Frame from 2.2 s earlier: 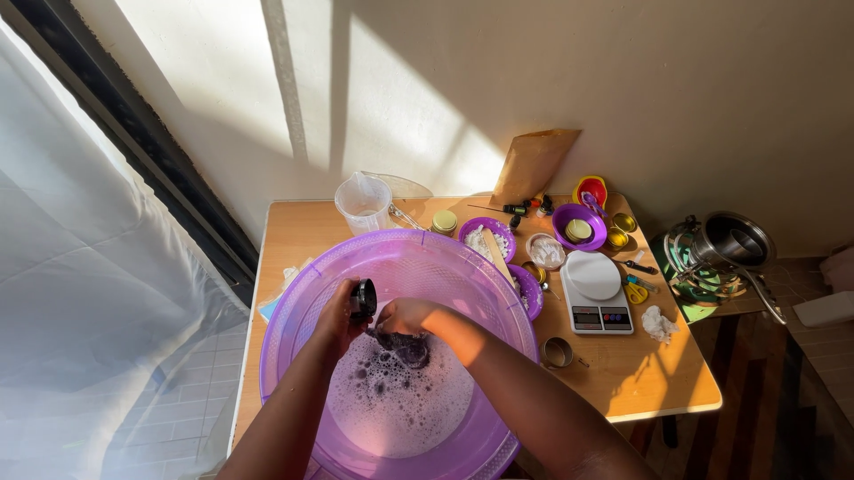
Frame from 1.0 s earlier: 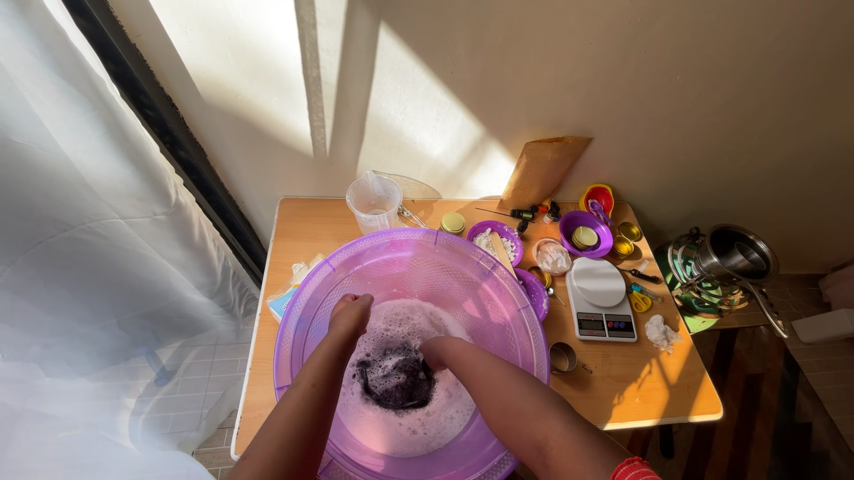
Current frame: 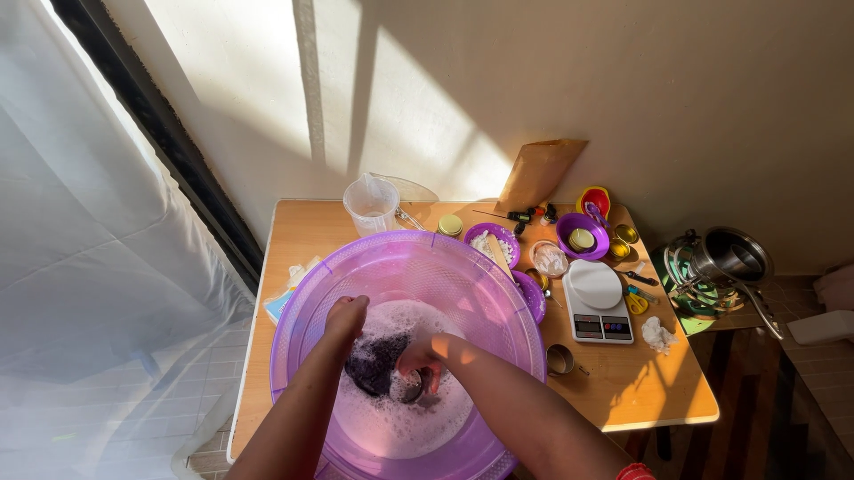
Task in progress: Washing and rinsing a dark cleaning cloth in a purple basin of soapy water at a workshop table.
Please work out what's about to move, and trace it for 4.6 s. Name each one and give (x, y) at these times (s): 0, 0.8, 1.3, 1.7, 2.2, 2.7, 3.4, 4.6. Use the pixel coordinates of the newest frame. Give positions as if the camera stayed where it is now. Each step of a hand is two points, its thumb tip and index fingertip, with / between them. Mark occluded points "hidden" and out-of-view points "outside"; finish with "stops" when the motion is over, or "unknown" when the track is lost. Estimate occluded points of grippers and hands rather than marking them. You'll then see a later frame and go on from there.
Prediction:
small black cup: (407, 385) (376, 304) (400, 281) (392, 294) (382, 311) (371, 328) (380, 308) (364, 311)
left hand: (365, 301)/(361, 307) (342, 290)/(358, 307) (338, 287)/(360, 303) (336, 289)/(356, 300) (341, 290)/(360, 299) (347, 293)/(353, 304) (387, 285)/(381, 277) (356, 287)/(364, 301)
right hand: (404, 377)/(401, 375) (370, 327)/(370, 295) (404, 257)/(396, 287) (427, 339)/(418, 328) (445, 376)/(429, 359) (382, 355)/(358, 313) (393, 294)/(385, 303) (403, 269)/(392, 278)

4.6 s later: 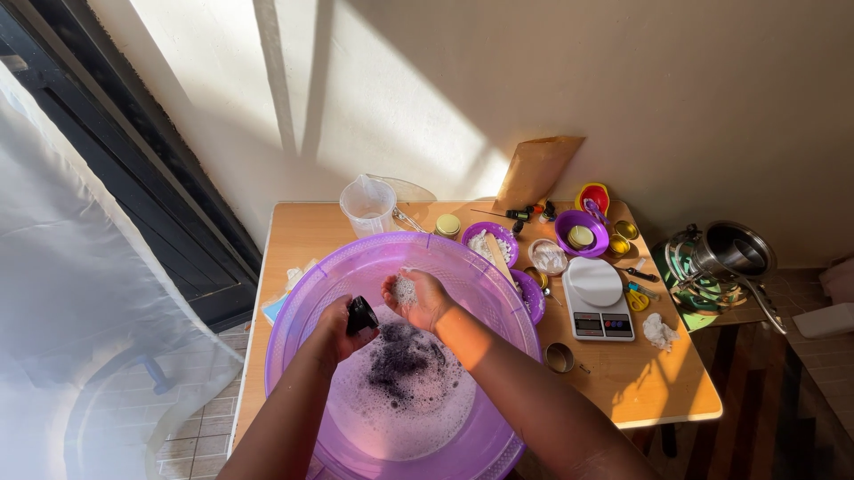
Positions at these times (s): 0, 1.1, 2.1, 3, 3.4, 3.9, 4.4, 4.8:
small black cup: (360, 316) (398, 314) hidden hidden (435, 336) (442, 335) (414, 315) (388, 296)
left hand: (351, 292)/(360, 306) (361, 294)/(346, 304) (360, 315)/(354, 303) (361, 302)/(353, 306) (361, 302)/(355, 304) (363, 302)/(358, 304) (363, 301)/(359, 304) (351, 294)/(355, 308)
right hand: (398, 273)/(387, 282) (400, 329)/(398, 327) (427, 357)/(430, 353) (422, 335)/(405, 317) (439, 378)/(418, 352) (438, 373)/(427, 358) (426, 351)/(424, 353) (389, 319)/(388, 324)

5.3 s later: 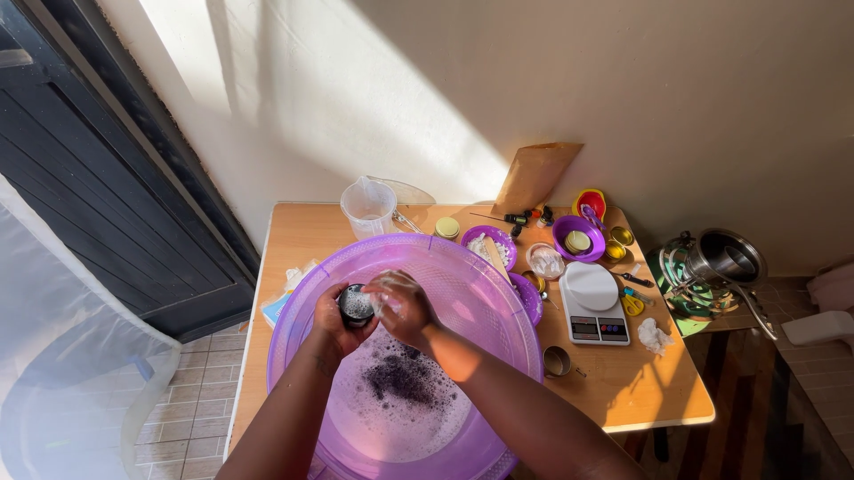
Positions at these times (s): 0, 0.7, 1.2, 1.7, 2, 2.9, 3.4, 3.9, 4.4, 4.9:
small black cup: (355, 305) (369, 305) (382, 311) (359, 325) (361, 323) (416, 330) (428, 335) (422, 335) (387, 332) (388, 305)
left hand: (348, 285)/(363, 290) (363, 280)/(378, 276) (389, 288)/(393, 275) (362, 305)/(362, 314) (349, 293)/(365, 311) (357, 283)/(368, 300) (358, 286)/(372, 300) (358, 286)/(372, 300) (363, 287)/(365, 301) (386, 299)/(376, 299)
right hand: (377, 300)/(366, 295) (385, 313)/(381, 319) (381, 321)/(371, 328) (384, 285)/(368, 295) (383, 287)/(368, 290) (420, 351)/(423, 340) (431, 358)/(431, 342) (419, 353)/(420, 348) (392, 313)/(391, 305) (392, 291)/(392, 295)

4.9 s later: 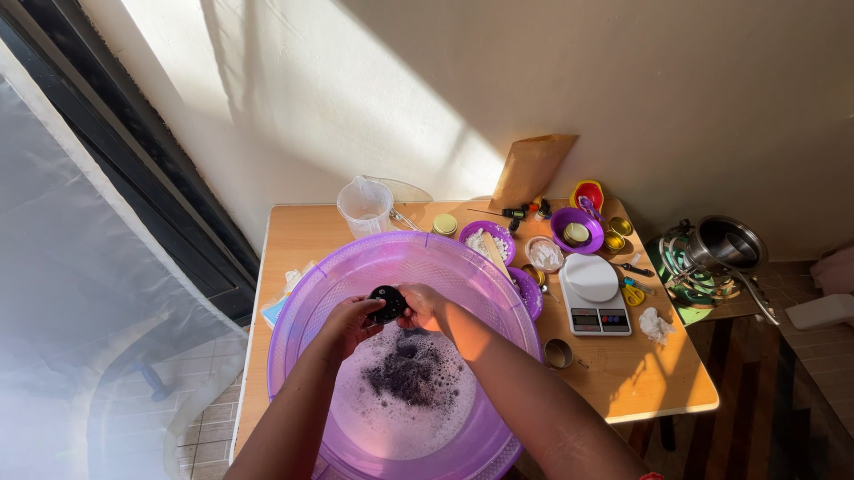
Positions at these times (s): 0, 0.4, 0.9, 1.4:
small black cup: (386, 304) (378, 308) (401, 296) (576, 277)
left hand: (383, 297)/(374, 299) (369, 292)/(366, 304) (372, 307)/(374, 309) (394, 316)/(392, 320)
right hand: (389, 289)/(389, 293) (374, 292)/(381, 297) (410, 313)/(415, 311) (570, 301)/(572, 295)

